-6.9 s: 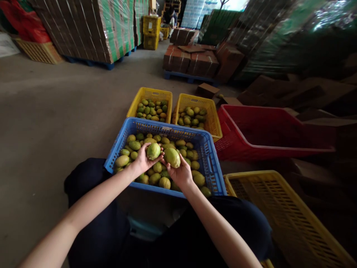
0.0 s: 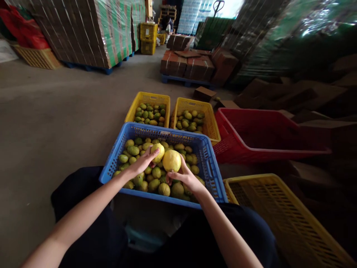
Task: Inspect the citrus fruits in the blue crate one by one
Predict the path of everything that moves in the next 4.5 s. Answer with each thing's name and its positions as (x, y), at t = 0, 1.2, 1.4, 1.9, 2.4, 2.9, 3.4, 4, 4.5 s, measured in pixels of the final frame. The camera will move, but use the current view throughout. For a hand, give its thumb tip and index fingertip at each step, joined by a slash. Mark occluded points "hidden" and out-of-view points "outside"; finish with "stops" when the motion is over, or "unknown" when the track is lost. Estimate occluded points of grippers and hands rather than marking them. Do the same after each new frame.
large yellow-green citrus fruit: (172, 161) (177, 164) (176, 163) (177, 168) (178, 167) (177, 167) (178, 168) (173, 160) (178, 159)
small yellow citrus fruit: hidden (162, 154) (162, 153) (162, 165) (155, 162) (148, 156) (148, 157) (152, 155) (158, 152)
right hand: (167, 173)/(167, 152) (187, 154)/(166, 163) (184, 154)/(166, 160) (181, 154)/(170, 160) (182, 154)/(176, 156) (180, 154)/(175, 156) (180, 154)/(176, 157) (168, 164)/(173, 152) (169, 165)/(179, 149)

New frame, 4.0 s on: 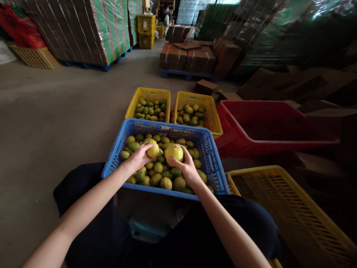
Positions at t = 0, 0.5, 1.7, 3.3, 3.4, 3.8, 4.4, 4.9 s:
large yellow-green citrus fruit: (174, 154) (179, 152) (173, 157) (171, 153) (166, 155) (163, 161) (165, 174) (171, 158)
small yellow citrus fruit: (152, 150) (158, 146) (151, 149) (156, 149) (154, 150) (150, 156) (150, 162) (156, 160)
left hand: (154, 143)/(154, 142) (163, 149)/(162, 137) (149, 144)/(159, 145) (153, 142)/(154, 140) unknown
right hand: (169, 158)/(173, 146) (169, 158)/(179, 142) (176, 150)/(173, 150) (173, 161)/(176, 147) (171, 161)/(172, 149) (161, 166)/(161, 152) (160, 190)/(157, 161) (173, 152)/(172, 149)

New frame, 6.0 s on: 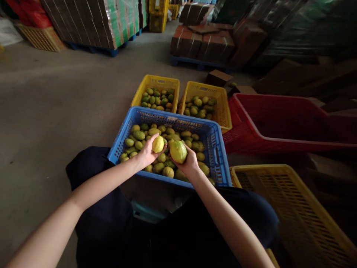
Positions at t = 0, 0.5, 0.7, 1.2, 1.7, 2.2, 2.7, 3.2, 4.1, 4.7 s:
large yellow-green citrus fruit: (178, 151) (174, 148) (175, 144) (172, 149) (204, 146) (189, 148) (168, 167) (214, 94) hidden hidden
small yellow citrus fruit: (158, 144) (158, 145) (156, 144) (154, 138) (163, 148) hidden hidden hidden hidden hidden
left hand: (158, 134)/(161, 135) (156, 137)/(163, 140) (156, 130)/(161, 133) (152, 130)/(160, 130) (167, 138)/(167, 141) (147, 157)/(145, 152) (143, 149)/(142, 144) (142, 148)/(141, 145) unknown
right hand: (181, 143)/(178, 142) (176, 141)/(172, 142) (172, 147)/(178, 135) (175, 146)/(175, 138) (211, 136)/(207, 137) (194, 139)/(191, 142) (164, 157)/(165, 157) (216, 118)/(215, 116) (196, 134)/(196, 132) (178, 134)/(177, 136)

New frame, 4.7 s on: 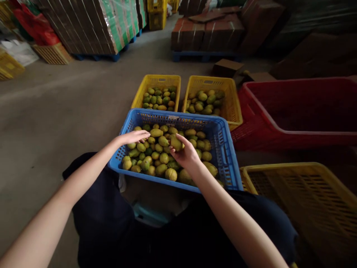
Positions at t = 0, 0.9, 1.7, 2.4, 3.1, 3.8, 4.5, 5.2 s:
small smooth green citrus fruit: (176, 142) (183, 145) (172, 146) (172, 157) (174, 151) (180, 153) (182, 151) (179, 150)
large wrinkled green citrus fruit: (141, 136) (145, 133) (152, 142) (155, 155) (153, 152) (150, 149) (148, 143) (146, 142)
left hand: (149, 135)/(151, 137) (147, 131)/(145, 127) (163, 150)/(158, 136) (165, 164)/(166, 149) unknown
right hand: (175, 134)/(174, 137) (178, 137)/(182, 139) (160, 152)/(167, 142) (166, 159)/(166, 151) (172, 144)/(170, 145) (179, 141)/(175, 147) (184, 139)/(178, 145) (181, 140)/(177, 143)

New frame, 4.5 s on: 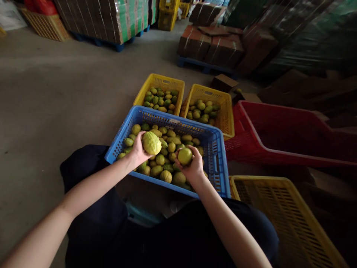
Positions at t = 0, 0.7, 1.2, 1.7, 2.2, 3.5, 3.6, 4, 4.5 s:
small smooth green citrus fruit: (185, 156) (184, 155) (184, 158) (174, 152) (163, 147) (158, 137) (159, 139) (160, 145) (159, 150)
large wrinkled green citrus fruit: (152, 143) (151, 143) (159, 152) (161, 155) (160, 163) (184, 148) (181, 145) (176, 154) (175, 155)
left hand: (146, 131)/(153, 133) (147, 127)/(163, 129) (156, 137)/(166, 140) (158, 140)/(170, 141) (162, 139)/(166, 142) (156, 128)/(160, 129) (159, 131)/(163, 133) (162, 135)/(165, 139) (163, 141)/(164, 147)
right hand: (188, 145)/(182, 150) (187, 146)/(183, 148) (184, 145)/(182, 150) (175, 148)/(172, 145) (149, 174)/(157, 151) (172, 152)/(183, 137) (171, 150)/(181, 136) (167, 157)/(177, 145) (166, 159)/(175, 145)

